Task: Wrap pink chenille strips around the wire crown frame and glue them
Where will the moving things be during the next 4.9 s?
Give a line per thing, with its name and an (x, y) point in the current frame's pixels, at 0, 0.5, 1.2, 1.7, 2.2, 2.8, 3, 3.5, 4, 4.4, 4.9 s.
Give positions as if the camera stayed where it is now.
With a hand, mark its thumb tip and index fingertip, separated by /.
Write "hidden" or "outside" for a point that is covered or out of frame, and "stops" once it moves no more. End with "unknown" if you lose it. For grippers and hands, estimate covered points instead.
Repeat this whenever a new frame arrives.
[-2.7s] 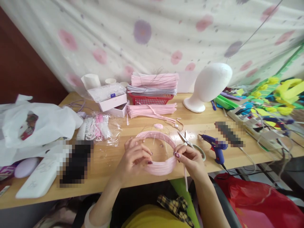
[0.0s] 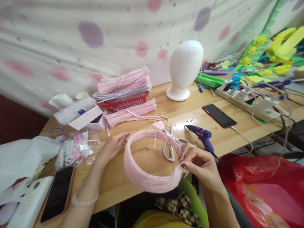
pink chenille-wrapped wire crown frame: (153, 160) (145, 150) (116, 150) (116, 145) (119, 145) (127, 143) (128, 148) stops
right hand: (182, 163)/(184, 167) (165, 151)/(169, 157) (132, 157)/(137, 160) (130, 150)/(134, 154) (132, 153)/(135, 156) (136, 152)/(138, 155) (136, 164)/(137, 168) (138, 167)/(137, 172) stops

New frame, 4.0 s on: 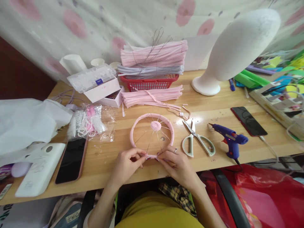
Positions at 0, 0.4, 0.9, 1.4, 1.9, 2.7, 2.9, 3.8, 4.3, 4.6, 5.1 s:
pink chenille-wrapped wire crown frame: (152, 136) (152, 135) (152, 135) (152, 135) (152, 135) (149, 131) stops
left hand: (146, 157)/(145, 158) (146, 155)/(144, 156) (146, 155)/(145, 156) (146, 155)/(145, 156) (146, 155)/(144, 156) (122, 150)/(118, 154) (135, 151)/(133, 153) (156, 159)/(157, 157) (155, 157)/(157, 150) (160, 158)/(167, 157) (96, 145)/(101, 168)
right hand: (159, 157)/(157, 162) (160, 156)/(156, 161) (160, 156)/(157, 161) (159, 156)/(157, 161) (162, 155)/(160, 159) (157, 151)/(155, 154) (162, 149)/(158, 149) (169, 154)/(161, 149) (172, 154)/(160, 157) (184, 155)/(159, 168) (204, 196)/(180, 186)

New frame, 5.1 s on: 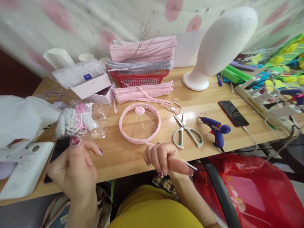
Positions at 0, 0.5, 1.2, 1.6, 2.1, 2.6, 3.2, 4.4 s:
pink chenille-wrapped wire crown frame: (140, 124) (140, 124) (140, 124) (140, 124) (140, 124) (137, 123) (133, 123) (125, 121)
blue hot glue gun: (217, 127) (217, 127) (217, 127) (217, 127) (217, 127) (214, 125) (179, 152) (158, 152)
left hand: (83, 138)/(89, 160) (184, 199)/(176, 188) (159, 178)/(160, 183) (147, 171)/(155, 171) (99, 151)/(106, 167) (133, 146)/(135, 145) (130, 146)/(135, 141) (128, 139)/(132, 138)

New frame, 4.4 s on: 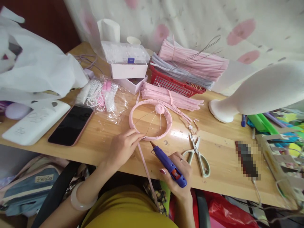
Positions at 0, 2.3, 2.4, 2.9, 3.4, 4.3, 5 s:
pink chenille-wrapped wire crown frame: (151, 120) (151, 133) (151, 133) (150, 124) stops
blue hot glue gun: (170, 166) (233, 147) (227, 170) (165, 170) (164, 163) (164, 163) (167, 163)
left hand: (141, 137)/(145, 137) (153, 166)/(162, 171) (130, 150)/(135, 143) (134, 141)/(137, 124) (137, 143)/(139, 125) stops
right hand: (161, 168)/(165, 169) (219, 132)/(194, 145) (218, 152)/(191, 157) (157, 170)/(160, 170) (155, 165)/(162, 170) (154, 163)/(162, 169) (158, 164)/(158, 161)

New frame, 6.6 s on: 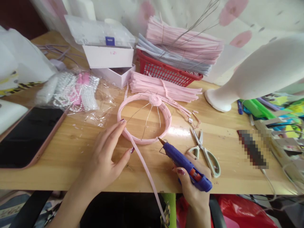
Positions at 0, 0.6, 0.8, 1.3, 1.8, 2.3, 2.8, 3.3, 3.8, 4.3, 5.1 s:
pink chenille-wrapped wire crown frame: (144, 119) (144, 118) (144, 118) (146, 121) (146, 121) (145, 122) (144, 118) (154, 123) (154, 136) stops
blue hot glue gun: (187, 166) (188, 165) (188, 162) (252, 154) (250, 159) stops
left hand: (127, 145)/(128, 123) (126, 145)/(128, 123) (127, 144)/(129, 123) (126, 144)/(128, 122) (117, 140)/(126, 123) (117, 140)/(128, 124) (117, 141)/(130, 124) (117, 141)/(128, 123) (123, 146)/(137, 136) (126, 146)/(137, 142) (139, 175)/(151, 165)
right hand: (176, 165)/(178, 174) (180, 166)/(179, 173) (179, 163)/(176, 168) (239, 145)/(233, 155) (149, 173)/(155, 155) (167, 151)/(162, 152) (171, 130)/(166, 123) (170, 136)/(170, 139) (168, 153)/(169, 156) (168, 156)/(165, 156) (168, 157)/(165, 158)

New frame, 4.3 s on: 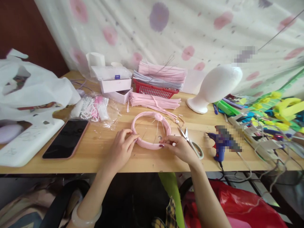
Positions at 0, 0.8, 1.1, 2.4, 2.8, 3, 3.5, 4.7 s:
left hand: (133, 139)/(140, 136) (144, 154)/(151, 146) (146, 155)/(151, 145) (135, 146)/(138, 137) (135, 140)/(138, 138) (135, 140)/(137, 139) (132, 145)/(137, 138) (146, 159)/(152, 147)
right hand: (162, 144)/(160, 145) (162, 144)/(161, 146) (162, 145)/(160, 145) (163, 142)/(161, 145) (163, 142)/(161, 144) (163, 142)/(160, 144) (162, 143)/(160, 145) (153, 155)/(146, 146)

